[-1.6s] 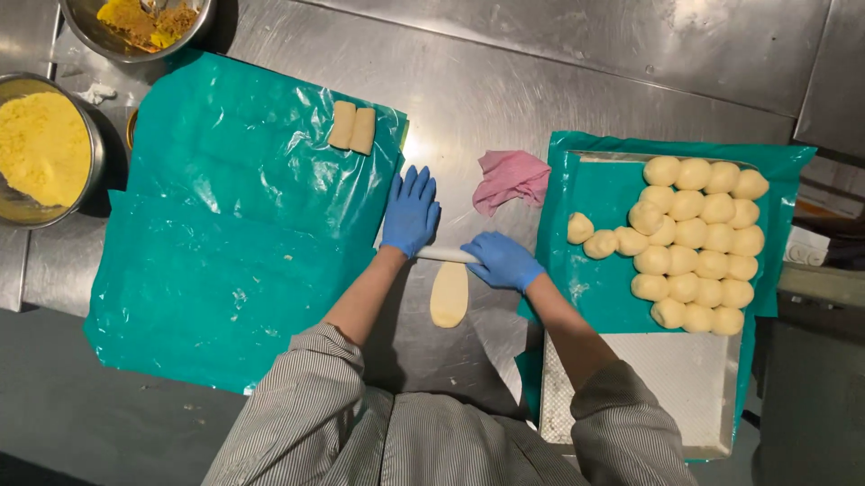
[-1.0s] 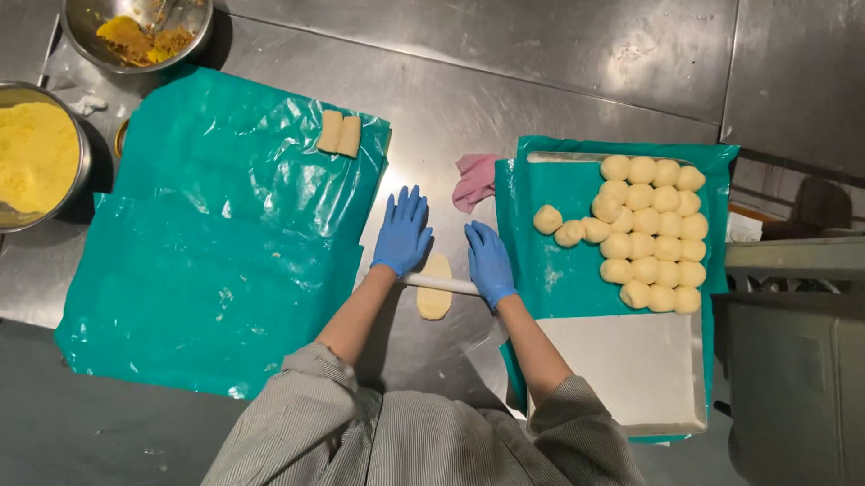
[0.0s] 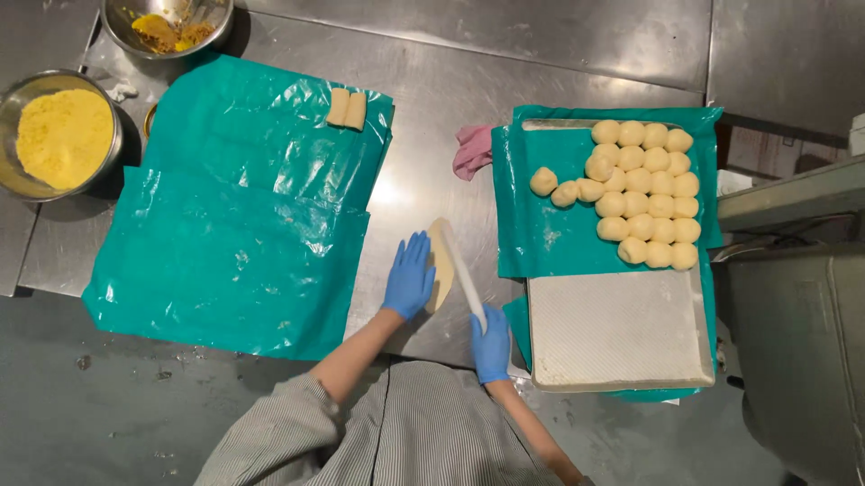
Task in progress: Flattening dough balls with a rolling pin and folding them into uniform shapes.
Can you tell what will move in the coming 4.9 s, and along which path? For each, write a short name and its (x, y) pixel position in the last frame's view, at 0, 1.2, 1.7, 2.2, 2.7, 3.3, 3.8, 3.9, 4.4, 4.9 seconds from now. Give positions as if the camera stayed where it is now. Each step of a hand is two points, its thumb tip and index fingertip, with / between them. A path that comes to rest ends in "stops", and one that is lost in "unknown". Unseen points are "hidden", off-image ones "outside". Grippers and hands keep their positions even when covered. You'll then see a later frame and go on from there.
white rolling pin: (465, 279) (498, 284) stops
left hand: (434, 271)/(426, 241) (456, 282)/(448, 249) (443, 278)/(445, 248) (429, 312)/(425, 258) (434, 309)/(423, 249) (433, 289)/(415, 238) (428, 271)/(412, 235) (432, 278)/(418, 241) (434, 262)/(421, 228) (431, 268)/(431, 243)
right hand: (474, 317)/(482, 308) (469, 300)/(470, 276) (468, 298)/(468, 273) (442, 289)/(450, 256) (433, 297)/(454, 256) (434, 281)/(456, 245) (433, 278)/(454, 244) (432, 280)/(453, 246) (436, 263)/(453, 232) (434, 270)/(441, 246)

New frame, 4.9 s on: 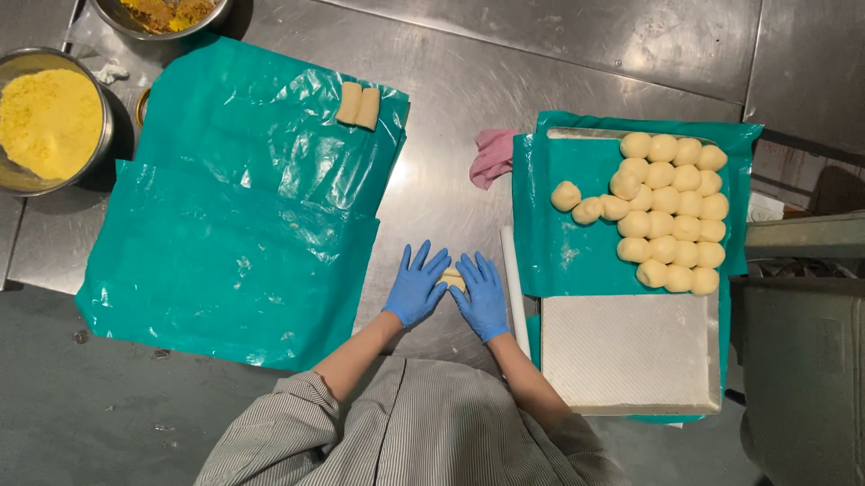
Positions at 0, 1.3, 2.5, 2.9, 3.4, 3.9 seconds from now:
flattened dough piece: (453, 279) (448, 286) (327, 114) (325, 80) (314, 78) (331, 87)
dough ball: (624, 185) (624, 185) (624, 185) (624, 185) (624, 185) (599, 171)
left hand: (447, 285)/(448, 258) (443, 295)/(439, 285) (324, 110)/(324, 106) (324, 73)/(316, 71) (317, 71)/(300, 67) (405, 152)/(395, 130)
right hand: (449, 287)/(458, 262) (445, 290)/(448, 279) (397, 193)/(397, 184) (426, 215)/(422, 209) (431, 214)/(426, 206) (598, 147)/(615, 132)

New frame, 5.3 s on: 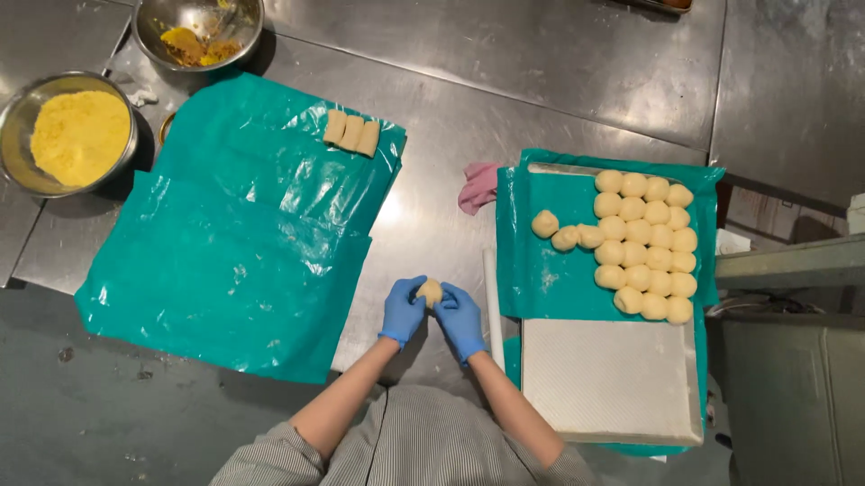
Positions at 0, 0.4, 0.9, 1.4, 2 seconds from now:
white rolling pin: (493, 317) (490, 306) (449, 293) (432, 283) (431, 275)
left hand: (423, 291)/(423, 272) (443, 279)/(442, 261) (420, 275)/(432, 247) (410, 241)/(404, 213) (412, 215)/(407, 186)
right hand: (438, 296)/(446, 276) (472, 307)/(487, 285) (455, 295)/(457, 274) (443, 256)/(456, 231) (435, 253)/(431, 239)

